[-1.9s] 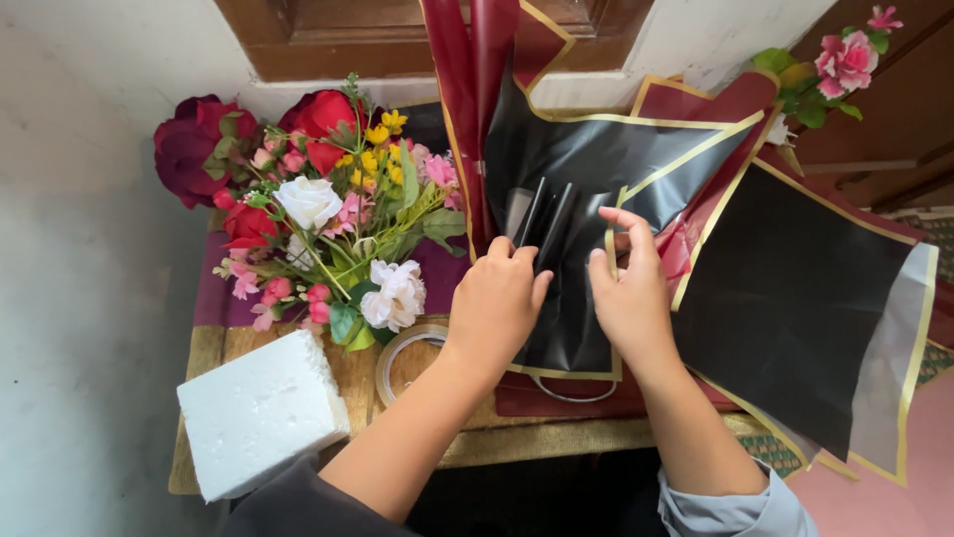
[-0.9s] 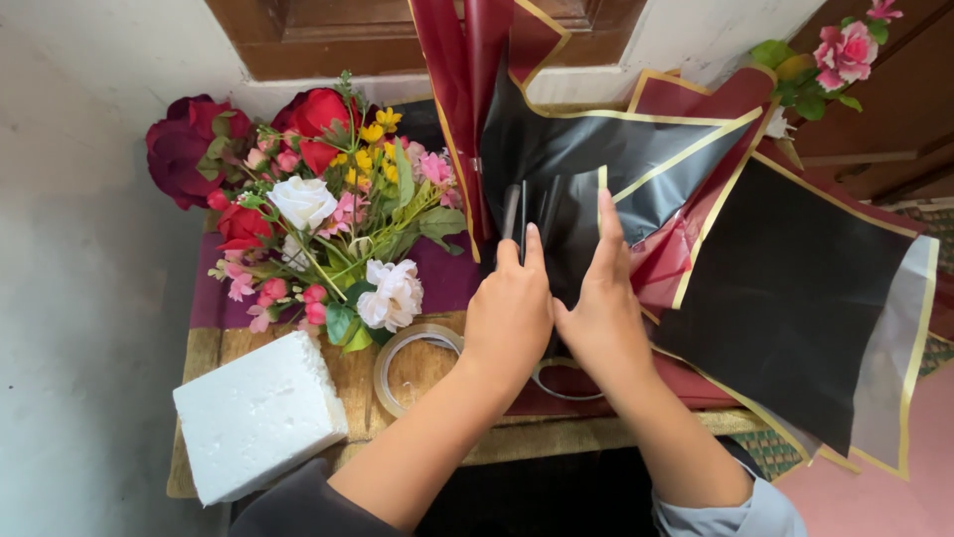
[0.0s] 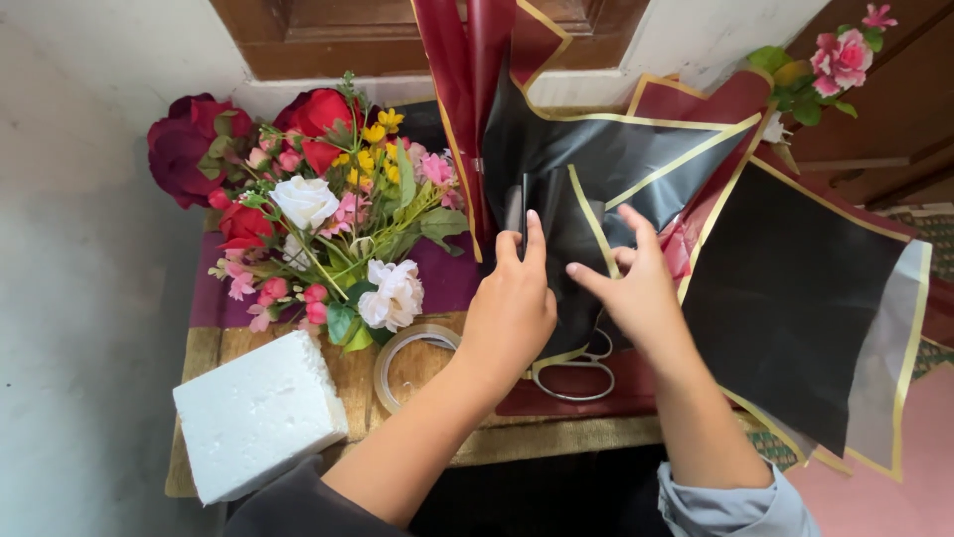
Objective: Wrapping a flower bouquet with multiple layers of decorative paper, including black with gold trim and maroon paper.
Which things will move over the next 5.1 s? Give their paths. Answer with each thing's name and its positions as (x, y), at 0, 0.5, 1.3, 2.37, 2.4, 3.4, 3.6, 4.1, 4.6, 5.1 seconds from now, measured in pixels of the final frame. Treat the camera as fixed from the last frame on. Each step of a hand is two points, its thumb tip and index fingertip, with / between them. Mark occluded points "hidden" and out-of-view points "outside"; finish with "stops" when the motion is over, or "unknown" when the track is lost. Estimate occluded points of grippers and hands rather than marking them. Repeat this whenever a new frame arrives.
left hand: (534, 292)/(531, 219) (524, 293)/(521, 214) (534, 287)/(539, 223) (528, 286)/(538, 216) (527, 286)/(537, 216) (536, 285)/(540, 220) (540, 288)/(539, 220) (546, 281)/(543, 201) (524, 256)/(526, 201) (549, 270)/(533, 218)
right hand: (572, 272)/(623, 210) (557, 301)/(621, 211) (585, 276)/(606, 195) (592, 247)/(590, 231) (593, 246)/(588, 236) (555, 283)/(603, 244) (565, 284)/(599, 241) (566, 277)/(587, 216) (568, 280)/(583, 217) (585, 265)/(588, 200)

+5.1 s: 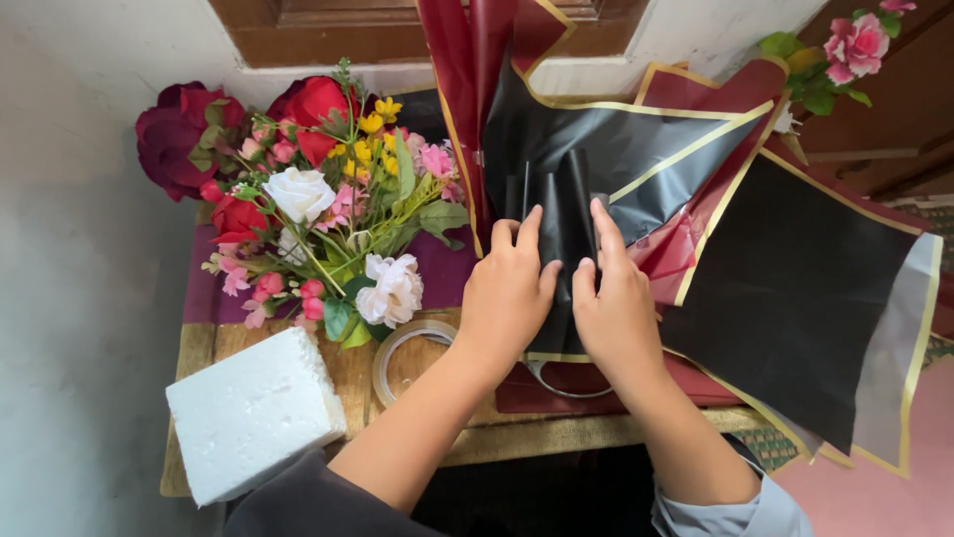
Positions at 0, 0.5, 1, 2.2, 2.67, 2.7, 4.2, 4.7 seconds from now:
small black gold-trimmed paper sheet: (563, 258) (574, 263) (570, 264) (569, 268) (573, 290) (573, 291) (574, 302) (572, 303)
left hand: (549, 265)/(534, 212) (544, 279)/(542, 219) (534, 273)/(547, 206) (559, 288)/(557, 214) (535, 250)/(592, 196) (540, 247)/(601, 199) (545, 270)/(553, 267) (536, 292)/(552, 264)
right hand: (587, 260)/(590, 193) (590, 257)/(610, 194) (590, 245)/(601, 208) (578, 260)/(588, 215) (608, 245)/(647, 161) (604, 247)/(637, 162) (608, 271)/(594, 240) (600, 305)/(588, 252)

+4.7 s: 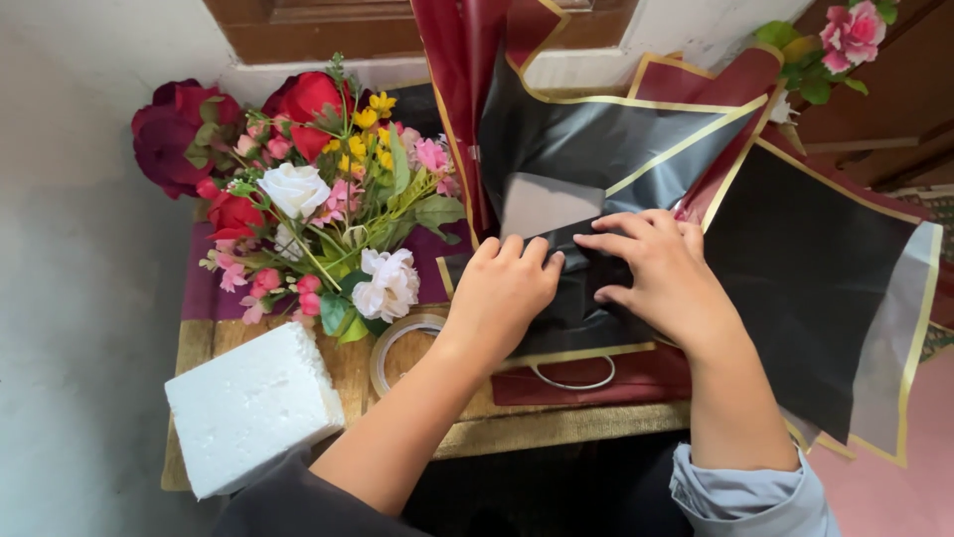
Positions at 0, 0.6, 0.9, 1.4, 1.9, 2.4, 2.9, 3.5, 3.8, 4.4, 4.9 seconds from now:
small black gold-trimmed paper sheet: (569, 298) (566, 294) (546, 311) (563, 288) (555, 290) (559, 308) (558, 315) (556, 308) (576, 229) (579, 232) (573, 239)
left hand: (534, 288)/(550, 260) (517, 276)/(541, 272) (517, 263)/(525, 263) (505, 238)/(517, 239) (513, 236)/(509, 247) (518, 251)/(520, 263) (520, 282)/(519, 261) (524, 268)/(521, 260) (551, 228)/(545, 245) (534, 230)/(528, 255) (533, 281)/(532, 275)
right hand: (598, 301)/(585, 247) (586, 297)/(581, 229) (608, 254)/(639, 178) (636, 230)/(623, 219) (623, 248)/(609, 232) (576, 286)/(575, 245) (580, 288)/(572, 248) (584, 271)/(579, 262) (628, 227)/(617, 217) (639, 238)/(628, 238) (615, 291)/(615, 277)

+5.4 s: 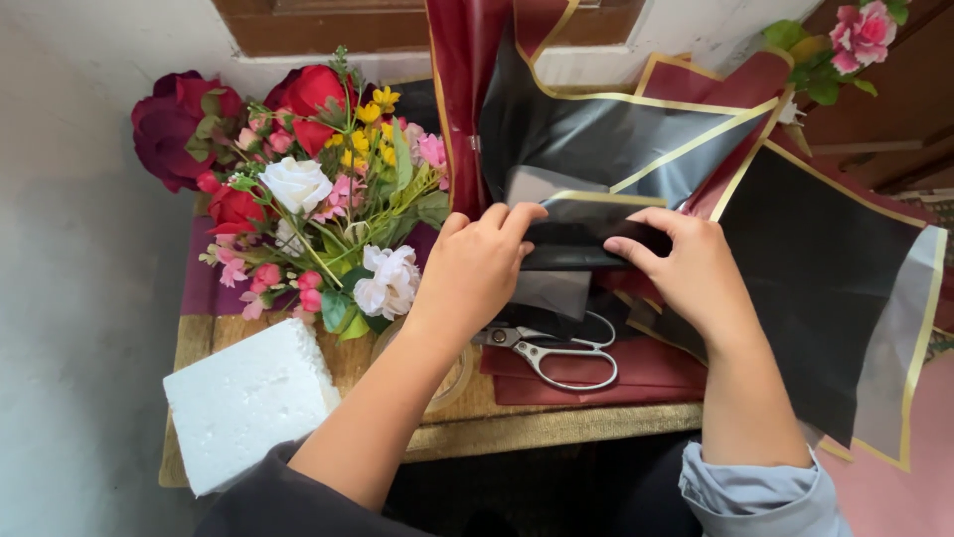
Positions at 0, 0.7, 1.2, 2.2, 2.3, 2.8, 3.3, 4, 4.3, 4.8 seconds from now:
small black gold-trimmed paper sheet: (574, 236) (578, 237) (581, 227) (581, 239) (581, 241) (580, 253) (580, 261) (569, 264) (552, 273) (560, 275)
left hand: (527, 249)/(535, 214) (544, 268)/(542, 270) (557, 232)/(558, 230) (541, 221)/(542, 232) (545, 224)/(541, 238) (546, 240)/(536, 253) (528, 284)/(537, 264) (575, 274)/(546, 227) (540, 235)/(539, 166) (523, 236)/(562, 188)
right hand: (611, 246)/(617, 230) (622, 241)/(621, 215) (617, 238)/(611, 235) (629, 239)/(619, 237) (624, 252)/(617, 242) (606, 265)/(611, 218) (612, 271)/(616, 254) (582, 230)/(618, 187) (578, 233)/(614, 181) (592, 229)/(600, 200)

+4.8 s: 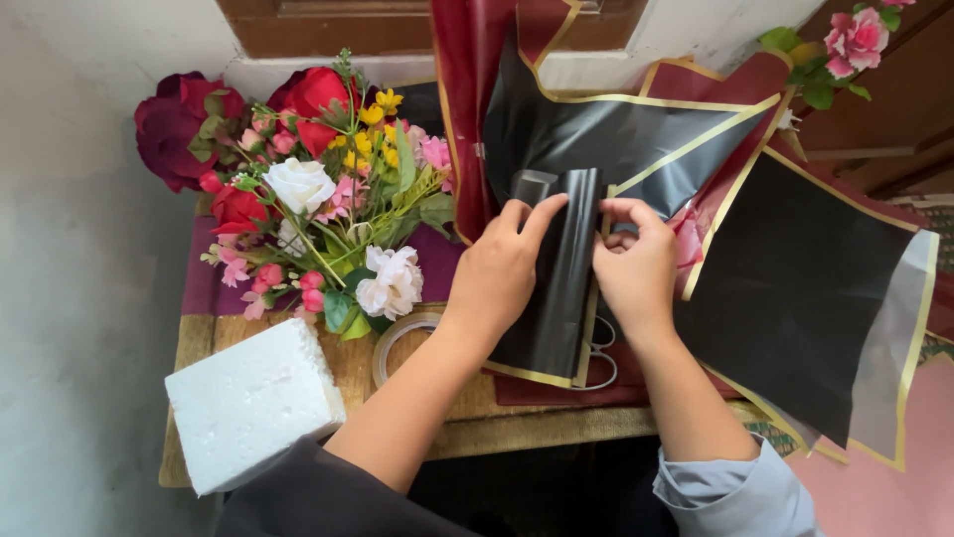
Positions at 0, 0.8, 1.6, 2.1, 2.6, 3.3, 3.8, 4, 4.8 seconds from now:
left hand: (519, 241)/(559, 194) (575, 247)/(550, 193) (557, 246)/(573, 190) (557, 226)/(564, 178) (545, 230)/(539, 196) (536, 226)/(536, 206) (550, 253)/(559, 221) (550, 253)/(538, 239) (556, 252)/(561, 230)
right hand: (588, 235)/(596, 206) (602, 211)/(590, 216) (578, 232)/(603, 189) (586, 219)/(603, 208) (574, 228)/(582, 213) (574, 227)/(576, 213) (574, 227)/(583, 217) (568, 227)/(577, 229) (571, 229)/(577, 235)

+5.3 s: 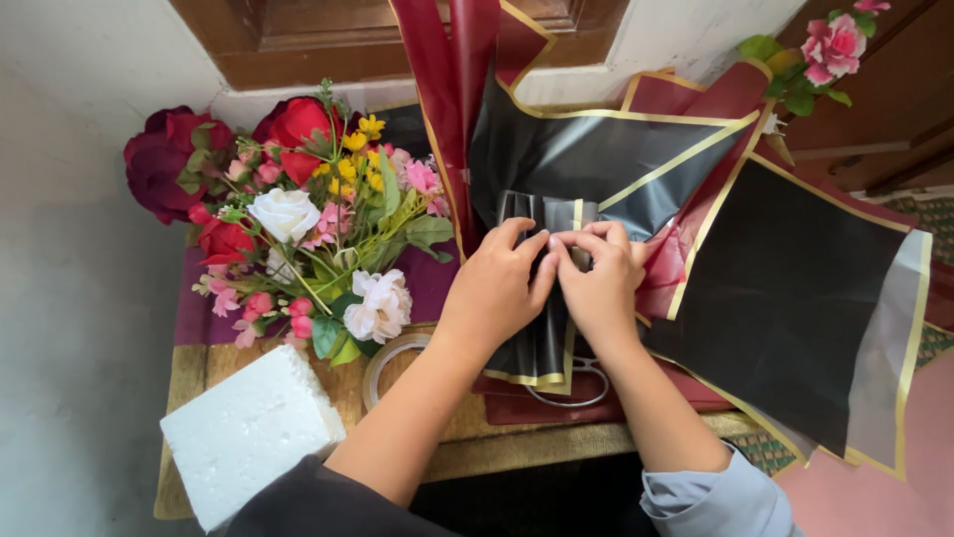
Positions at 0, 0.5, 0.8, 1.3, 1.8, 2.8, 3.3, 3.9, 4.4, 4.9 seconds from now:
small black gold-trimmed paper sheet: (544, 303) (545, 304) (544, 302) (544, 302) (541, 303) (544, 293) (559, 291) stops
left hand: (555, 257)/(547, 238) (542, 272)/(538, 238) (532, 263)/(530, 228) (524, 257)/(532, 231) (530, 290)/(526, 256) (543, 312)/(530, 244) (562, 313)/(551, 245) (558, 303)/(541, 241) (551, 317)/(548, 244) (558, 304)/(552, 241)
right hand: (556, 243)/(556, 242) (547, 245)/(552, 231) (547, 236)/(555, 239) (539, 242)/(548, 254) (540, 246)/(554, 259) (562, 248)/(570, 231) (575, 251)/(583, 224) (567, 251)/(573, 223) (593, 246)/(587, 225) (582, 233)/(576, 225)

